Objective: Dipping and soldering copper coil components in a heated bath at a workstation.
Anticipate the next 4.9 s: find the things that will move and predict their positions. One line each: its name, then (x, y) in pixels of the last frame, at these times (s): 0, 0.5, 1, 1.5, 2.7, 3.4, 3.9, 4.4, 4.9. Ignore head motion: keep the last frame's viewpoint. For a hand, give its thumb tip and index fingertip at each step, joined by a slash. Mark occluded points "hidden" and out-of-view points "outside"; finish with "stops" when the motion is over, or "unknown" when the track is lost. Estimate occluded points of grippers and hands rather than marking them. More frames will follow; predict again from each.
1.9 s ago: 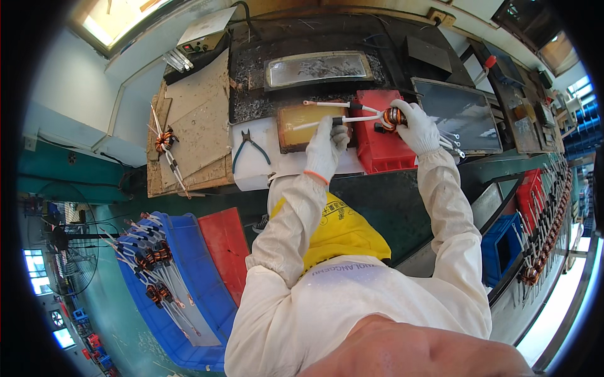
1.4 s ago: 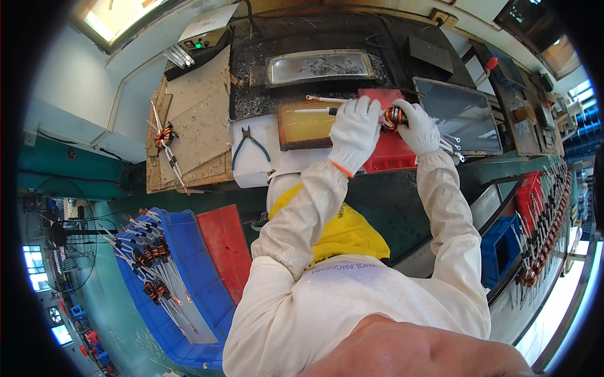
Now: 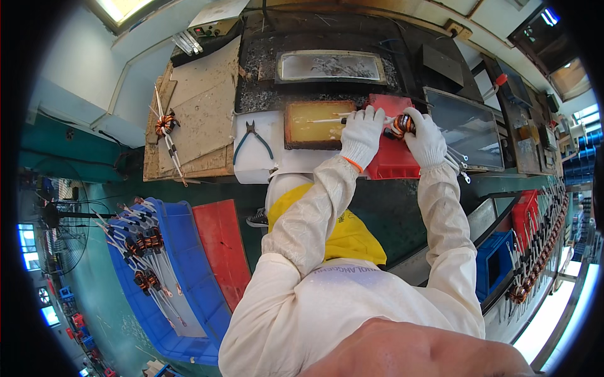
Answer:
copper coil with white leads: (402, 124) (403, 125) (400, 118) (394, 98) stops
left hand: (376, 124)/(378, 113) (376, 124)/(379, 111) (383, 112)/(385, 100) (384, 95)/(386, 88) stops
right hand: (411, 134)/(408, 112) (410, 134)/(408, 112) (397, 128)/(404, 107) (389, 105)/(398, 90) stops

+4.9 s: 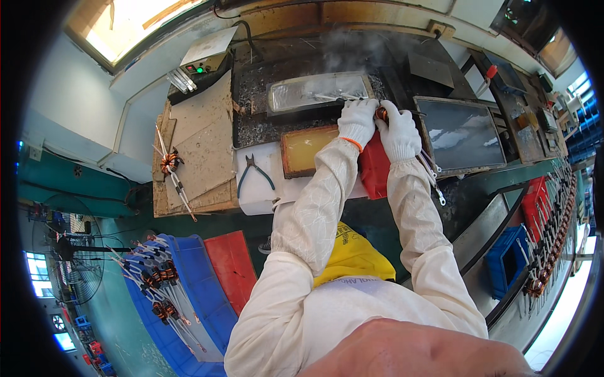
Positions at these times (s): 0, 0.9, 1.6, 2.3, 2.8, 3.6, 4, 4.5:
copper coil with white leads: (381, 113) (382, 113) (384, 118) (394, 129) (414, 145) (415, 160) stops
left hand: (371, 112)/(374, 105) (370, 111)/(374, 104) (373, 115)/(377, 108) (383, 135)/(385, 117) (387, 196)/(393, 179) stops
right hand: (379, 121)/(385, 105) (379, 121)/(385, 106) (383, 126)/(388, 108) (392, 137)/(398, 119) (408, 151)/(427, 138) (406, 166)/(430, 159) (406, 168)/(430, 161) (405, 169)/(429, 164)

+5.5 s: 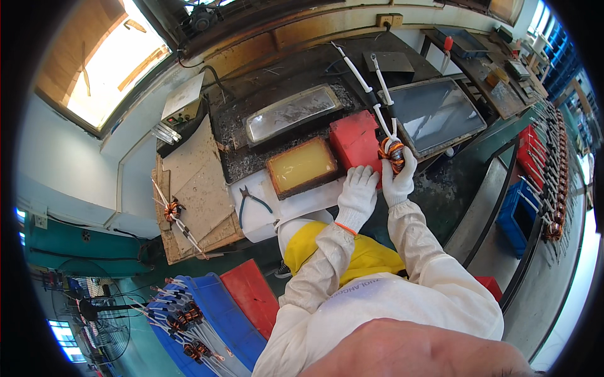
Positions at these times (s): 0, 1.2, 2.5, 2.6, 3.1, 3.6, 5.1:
copper coil with white leads: (392, 151) (392, 151) (462, 177) (463, 177) (482, 171) (536, 221) (549, 247)
left hand: (374, 190)/(375, 173) (374, 190)/(376, 174) (371, 189)/(374, 174) (370, 189)/(373, 174) (369, 188)/(372, 175) (366, 186)/(369, 173) (358, 187)/(364, 175)
right hand: (385, 161)/(405, 149) (387, 161)/(406, 148) (461, 182)/(468, 166) (463, 183)/(469, 167) (483, 178)/(488, 161) (538, 228)/(544, 216) (545, 242)/(557, 248)

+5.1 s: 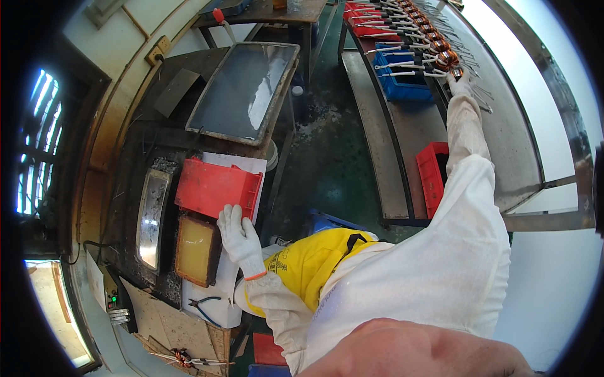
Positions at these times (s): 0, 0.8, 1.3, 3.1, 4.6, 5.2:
copper coil with white leads: (181, 358) (181, 358) (181, 358) (209, 338) (195, 330) (202, 335)
left hand: (243, 220)/(236, 207) (247, 217)/(240, 206) (214, 290)/(206, 286) (206, 343)/(212, 353) (198, 327)/(188, 341) (199, 334)/(200, 341)
right hand: (447, 74)/(464, 67) (432, 84)/(438, 78) (337, 199)/(335, 194) (328, 209)/(329, 203) (323, 212)/(324, 206) (336, 209)/(336, 203)

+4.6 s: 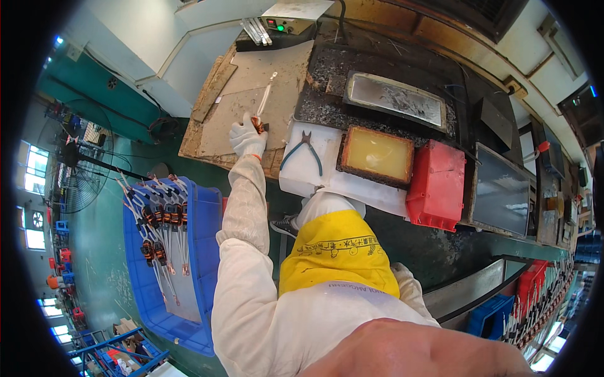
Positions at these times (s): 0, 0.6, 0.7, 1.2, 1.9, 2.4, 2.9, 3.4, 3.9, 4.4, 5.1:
copper coil with white leads: (256, 125) (247, 133) (246, 131) (380, 150) (461, 189) (452, 182) (452, 182) (449, 181) (449, 180) (452, 187) (450, 153)
left hand: (264, 133)/(244, 117) (253, 131)/(243, 131) (253, 130)/(243, 129) (383, 163)/(379, 138) (447, 196)/(462, 170) (427, 176)/(436, 160) (425, 174)/(437, 162) (424, 173)/(434, 164) (423, 173)/(433, 165) (427, 173)/(438, 164) (441, 143)/(445, 137)
right hand: (389, 268)/(391, 266) (389, 279)/(392, 276) (388, 279)/(390, 277) (385, 276)/(387, 274) (406, 244)/(404, 236) (454, 193)/(464, 170) (457, 192)/(460, 172) (456, 189)/(456, 170) (457, 189)/(456, 169) (451, 195)/(460, 176) (447, 160)/(456, 149)

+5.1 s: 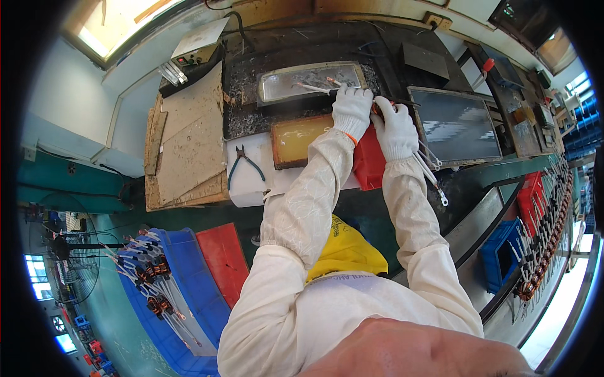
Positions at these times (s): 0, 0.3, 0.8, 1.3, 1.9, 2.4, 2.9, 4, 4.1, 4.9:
copper coil with white leads: (377, 108) (376, 105) (375, 105) (375, 104) (375, 105) (375, 104) (375, 104) (380, 112) (381, 113) (402, 134)
left hand: (366, 103)/(367, 96) (365, 100)/(366, 96) (366, 101)/(367, 96) (367, 102)/(368, 97) (367, 102)/(367, 97) (368, 102)/(368, 97) (367, 102)/(367, 97) (372, 106)/(373, 102) (372, 107)/(373, 103) (375, 186)/(384, 173)

